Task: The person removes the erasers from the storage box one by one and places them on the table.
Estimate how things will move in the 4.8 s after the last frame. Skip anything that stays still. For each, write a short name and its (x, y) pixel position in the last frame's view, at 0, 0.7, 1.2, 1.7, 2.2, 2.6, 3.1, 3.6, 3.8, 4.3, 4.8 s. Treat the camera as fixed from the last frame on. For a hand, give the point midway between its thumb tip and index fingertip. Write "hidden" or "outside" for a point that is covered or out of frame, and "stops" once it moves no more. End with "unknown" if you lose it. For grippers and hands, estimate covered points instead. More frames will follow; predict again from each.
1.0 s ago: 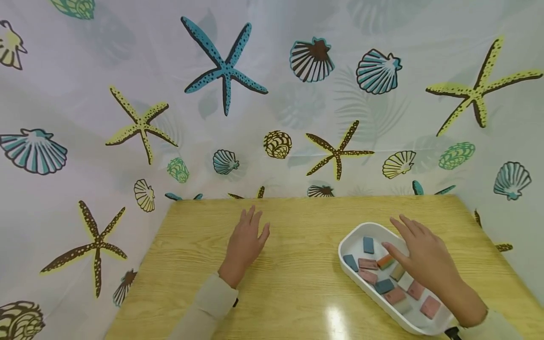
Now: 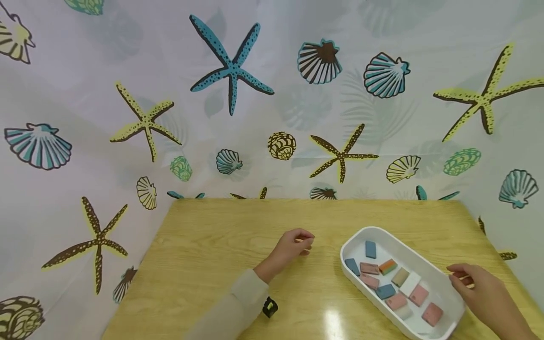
white plastic storage box: (401, 282) (403, 280) (403, 279) (401, 285) (379, 277) (361, 267) (342, 258) (319, 252) (316, 250) (313, 246) (313, 244)
long white eraser: (411, 283) (411, 281) (412, 281) (409, 286) (387, 276) (371, 265) (352, 253) (328, 247) (324, 243) (321, 240) (321, 238)
pink eraser: (418, 295) (419, 293) (420, 291) (419, 297) (396, 285) (380, 272) (361, 259) (337, 250) (333, 247) (330, 243) (330, 241)
tan eraser: (400, 277) (401, 275) (401, 273) (400, 278) (378, 271) (361, 261) (343, 251) (319, 246) (316, 244) (313, 240) (313, 238)
pink eraser: (433, 314) (434, 311) (434, 310) (433, 316) (411, 301) (395, 286) (375, 269) (351, 257) (347, 253) (344, 249) (344, 247)
left hand: (314, 236) (339, 242) (343, 241) (339, 246) (321, 248) (308, 246) (292, 248) (272, 251) (270, 250) (267, 247) (268, 245)
right hand: (441, 268) (450, 280) (452, 282) (450, 285) (426, 271) (407, 258) (383, 241) (356, 230) (352, 226) (349, 221) (349, 218)

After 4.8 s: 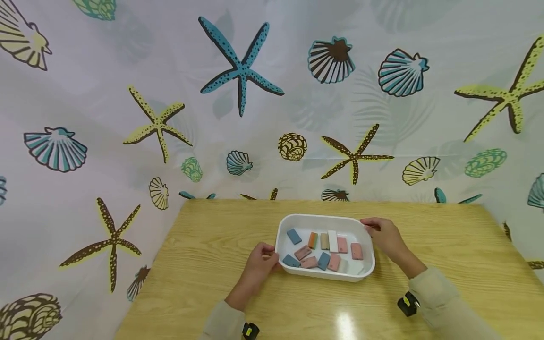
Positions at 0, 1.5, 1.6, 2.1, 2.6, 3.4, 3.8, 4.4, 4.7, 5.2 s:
long white eraser: (333, 241) (333, 241) (333, 241) hidden hidden (329, 228) (343, 242) (379, 273) (405, 291) (421, 307)
left hand: (279, 247) (280, 227) stops
right hand: (361, 220) (335, 235) (335, 235) (331, 232) (328, 233) (325, 226) (334, 238) (372, 254) (394, 274) (408, 289)

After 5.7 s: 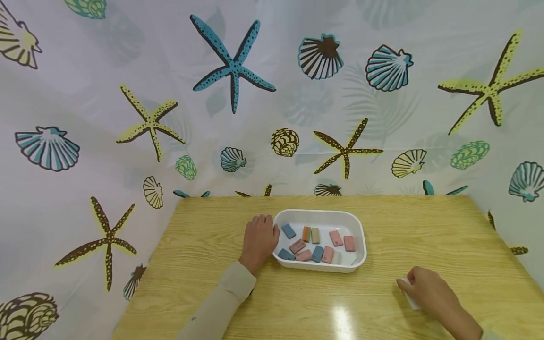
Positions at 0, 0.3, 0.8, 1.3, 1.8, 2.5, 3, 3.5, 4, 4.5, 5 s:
pink eraser: (336, 238) (336, 238) (336, 238) (336, 238) (336, 238) (332, 236) (326, 230) (335, 225) (365, 233) (400, 259) (425, 286)
right hand: (398, 275) (390, 257) (358, 237) (337, 235) (334, 235) (333, 237) (330, 233) (338, 228) (368, 236) (399, 261) (423, 285)

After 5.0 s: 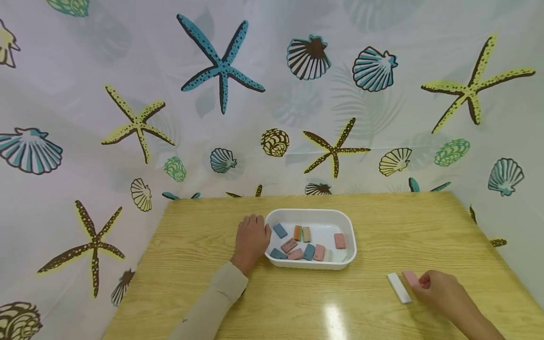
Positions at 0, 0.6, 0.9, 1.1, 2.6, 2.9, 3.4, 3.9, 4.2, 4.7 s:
long white eraser: (400, 288) (400, 288) (390, 290) stops
pink eraser: (412, 280) (405, 286) (399, 287) (397, 288) hidden hidden (396, 287) stops
tan eraser: (306, 234) (306, 234) (306, 234) (306, 234) (306, 234) (306, 234) (305, 232) (307, 229) (320, 224) (361, 231)
right hand: (410, 279) (403, 286) (397, 287) (395, 287) (321, 235) (311, 234) (306, 233) (310, 231) (323, 226) (362, 233)

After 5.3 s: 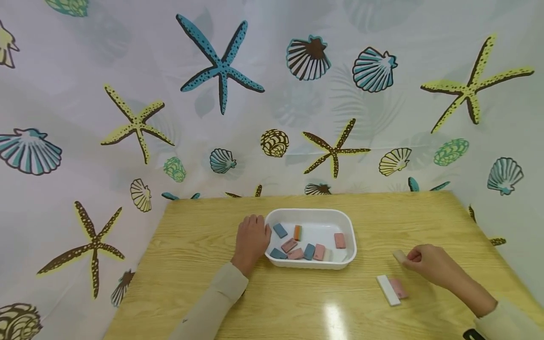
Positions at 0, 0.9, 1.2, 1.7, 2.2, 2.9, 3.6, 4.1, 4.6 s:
long white eraser: (388, 290) (388, 290) (388, 290) (376, 292) stops
pink eraser: (398, 289) (398, 289) (398, 289) (386, 291) stops
tan eraser: (400, 257) (408, 283) (406, 285) (396, 290) stops
right hand: (399, 257) (405, 282) (403, 283) (394, 283) (376, 253) (334, 237) (329, 240) (328, 238) (329, 233)

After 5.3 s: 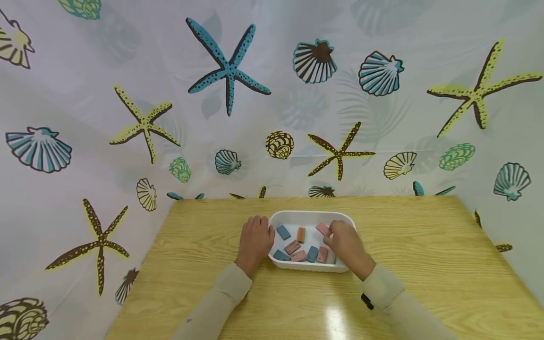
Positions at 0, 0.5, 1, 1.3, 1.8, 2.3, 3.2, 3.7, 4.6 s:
pink eraser: (323, 229) (329, 229) (342, 237) (360, 246) (382, 262) (405, 280) (411, 294) (409, 294) (410, 299)
right hand: (327, 233) (332, 232) (346, 239) (362, 247) (382, 263) (404, 281) (410, 295) (408, 296) (362, 253)

